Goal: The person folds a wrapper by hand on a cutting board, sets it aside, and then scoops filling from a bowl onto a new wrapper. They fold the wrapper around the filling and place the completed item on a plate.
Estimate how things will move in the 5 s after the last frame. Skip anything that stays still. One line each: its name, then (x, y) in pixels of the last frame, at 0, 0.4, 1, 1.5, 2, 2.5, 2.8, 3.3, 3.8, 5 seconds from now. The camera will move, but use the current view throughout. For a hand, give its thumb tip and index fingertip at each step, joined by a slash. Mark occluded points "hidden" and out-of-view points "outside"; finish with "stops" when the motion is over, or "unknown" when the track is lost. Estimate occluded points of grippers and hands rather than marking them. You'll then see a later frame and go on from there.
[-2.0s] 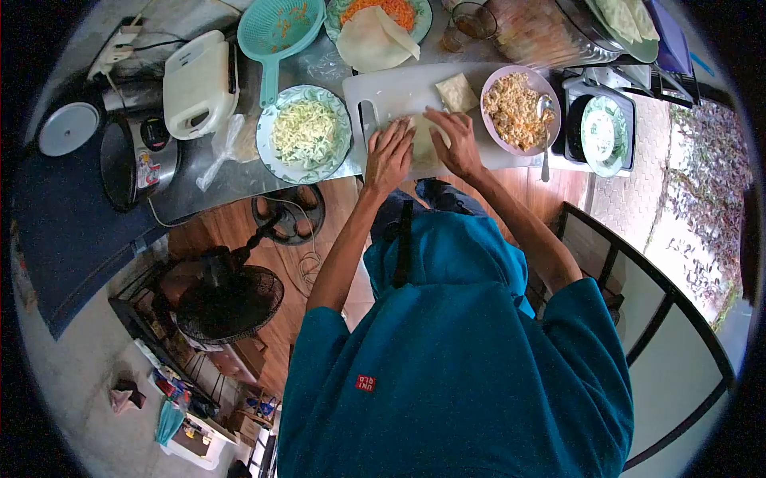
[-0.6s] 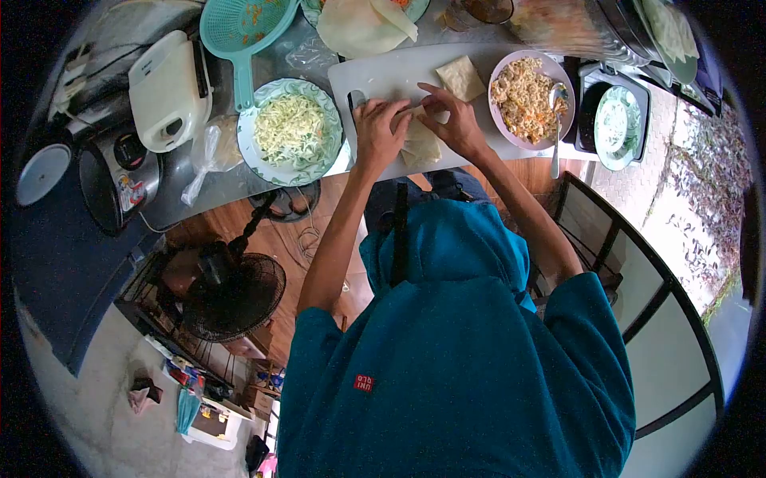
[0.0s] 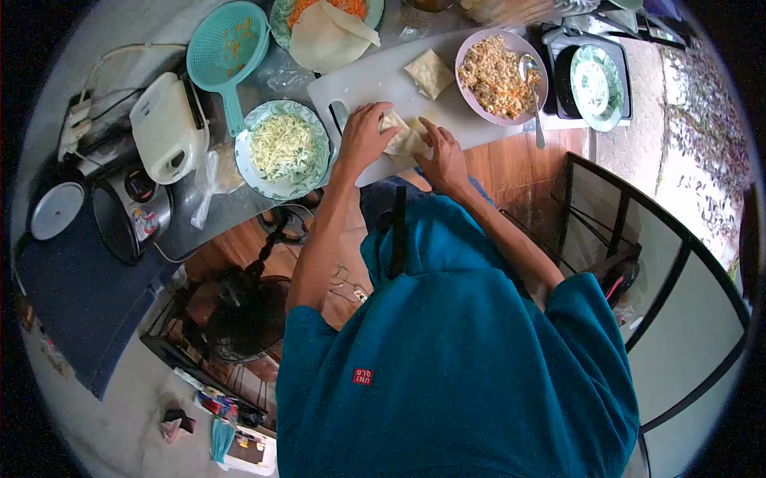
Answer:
folded wrapper parcel: (403, 135) (396, 141) (399, 151) stops
left hand: (398, 128)/(391, 107) (389, 141)/(377, 126) (395, 164)/(386, 166) (400, 167)/(392, 167) (398, 170)/(391, 173) (400, 167)/(390, 164) (400, 167)/(389, 163) (399, 165)/(390, 161) stops
right hand: (417, 154)/(424, 118) (419, 132)/(412, 113) (425, 146)/(430, 121) (417, 151)/(415, 126) (591, 98)/(592, 82) (562, 90)/(573, 78) (560, 88)/(570, 84) (560, 98)/(576, 83) (563, 101)/(574, 89) (430, 167)/(404, 157)

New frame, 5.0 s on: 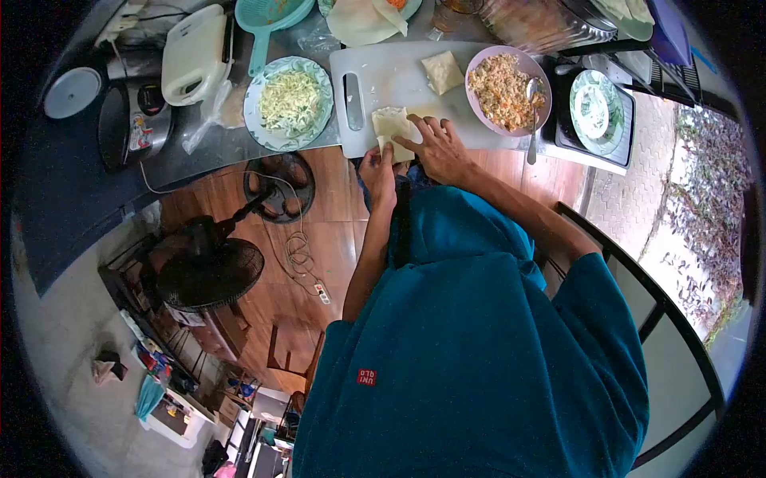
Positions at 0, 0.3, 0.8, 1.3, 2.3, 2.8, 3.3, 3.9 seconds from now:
right hand: (420, 153)/(398, 136) (416, 155)/(397, 137) (419, 150)/(395, 140) (399, 119)/(402, 92) (393, 124)/(377, 106) (398, 133)/(382, 116) (396, 139)/(383, 123) (404, 154)/(388, 128)

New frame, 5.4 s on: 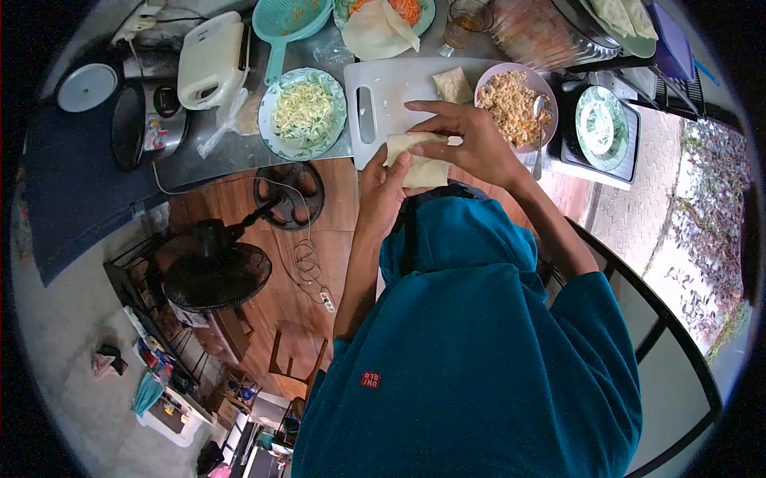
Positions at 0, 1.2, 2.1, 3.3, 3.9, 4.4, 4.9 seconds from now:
folded wrapper parcel: (418, 161) (441, 196) (409, 192) (396, 123) (414, 95) stops
left hand: (403, 152)/(413, 138) (441, 177)/(453, 168) (418, 189)/(422, 165) (404, 124)/(401, 115) (416, 107)/(422, 83) (430, 132)/(429, 92) unknown
right hand: (421, 151)/(410, 105) (453, 192)/(442, 164) (414, 177)/(410, 157) (476, 152)/(470, 140) (489, 180)/(485, 169) (468, 161)/(466, 148) (459, 165)/(456, 154)

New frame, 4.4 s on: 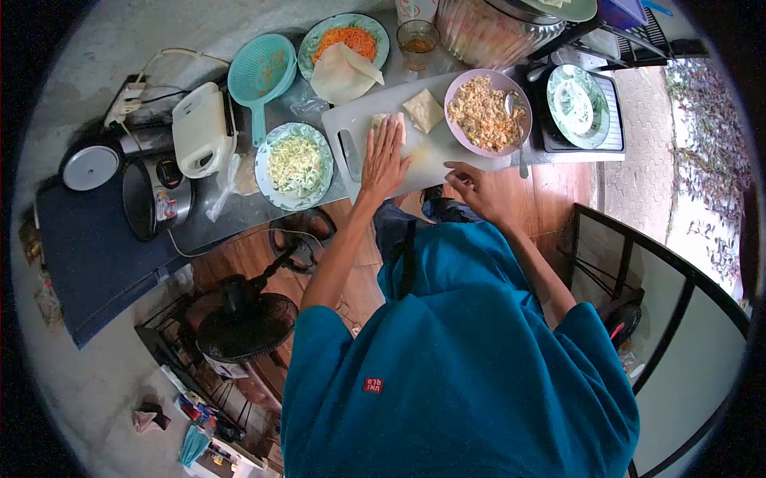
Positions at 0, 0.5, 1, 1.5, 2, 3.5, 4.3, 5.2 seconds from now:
folded wrapper parcel: (389, 128) (389, 128) (389, 128) (387, 128) (384, 125) (388, 112) stops
round flat wrapper: (345, 74) (345, 74) (345, 74) (345, 74) (345, 74) (342, 74) (335, 97) (394, 191)
right hand: (450, 178)/(447, 166) (444, 184)/(440, 173) (458, 191)/(454, 178) (417, 152)/(418, 135) (385, 134)/(405, 111) (362, 80)/(368, 54) (321, 82)/(327, 49) (406, 198)/(395, 164)

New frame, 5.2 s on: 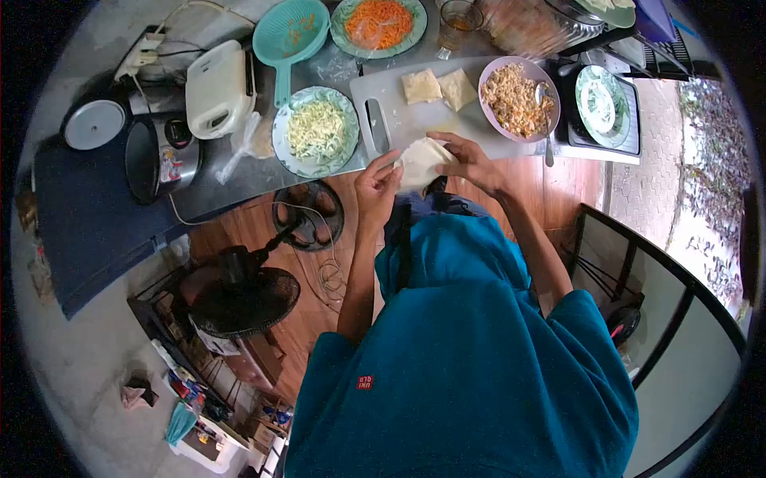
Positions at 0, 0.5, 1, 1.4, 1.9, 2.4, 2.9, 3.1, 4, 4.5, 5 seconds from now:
round flat wrapper: (423, 164) (427, 159) (427, 137) (421, 137) stops
left hand: (400, 170)/(397, 152) (392, 142)/(391, 128) (396, 142)/(383, 124) (384, 135)/(370, 116) (468, 143)/(456, 122) (495, 122)/(492, 118) (495, 121)/(497, 117) (494, 123)/(496, 120) (398, 172)/(373, 158) (399, 160)/(381, 150) (385, 146)/(378, 147)
right hand: (438, 170)/(429, 136) (435, 146)/(428, 120) (443, 108)/(442, 89) (440, 107)/(440, 87) (547, 139)/(559, 143) (556, 139)/(555, 139) (562, 129)/(559, 133) (544, 130)/(541, 133) (564, 139)/(564, 138) stops

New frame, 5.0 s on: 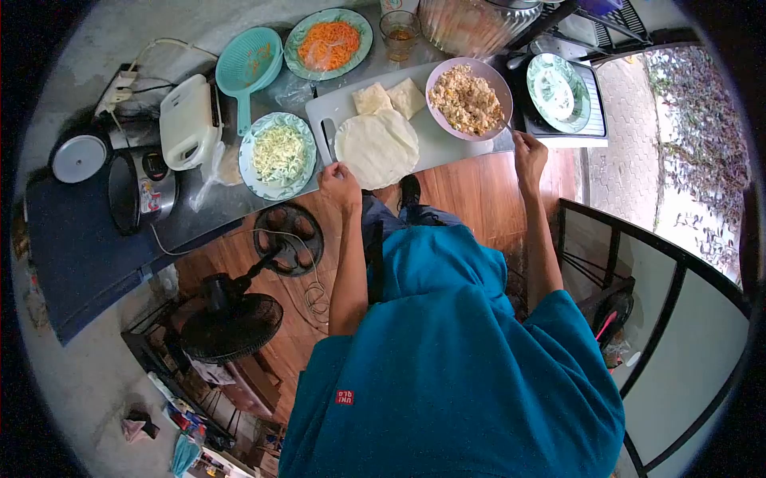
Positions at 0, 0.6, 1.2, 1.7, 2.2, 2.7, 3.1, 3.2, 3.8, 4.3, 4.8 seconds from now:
metal spoon: (502, 119) (489, 127) (397, 154) (401, 158) (396, 158) (400, 141) (393, 139) (395, 134) (389, 155) (406, 169) (406, 161)
left hand: (342, 163)/(336, 164) (349, 162)/(346, 161) (347, 165)/(351, 166) (349, 164)/(350, 165) (349, 166)/(348, 166) (349, 164)/(347, 165) (350, 164)/(348, 165) (349, 164)/(348, 164) (350, 163)/(353, 162) (356, 167)/(359, 167) (357, 169)/(360, 169)
right hand: (516, 134)/(517, 134) (505, 140)/(500, 139) (421, 172)/(418, 163) (435, 179)/(430, 170) (428, 177)/(424, 170) (415, 155)/(412, 149) (423, 150)/(417, 145) (421, 146)/(415, 142) (417, 169)/(411, 164) (439, 180)/(432, 172) (440, 178)/(435, 171)

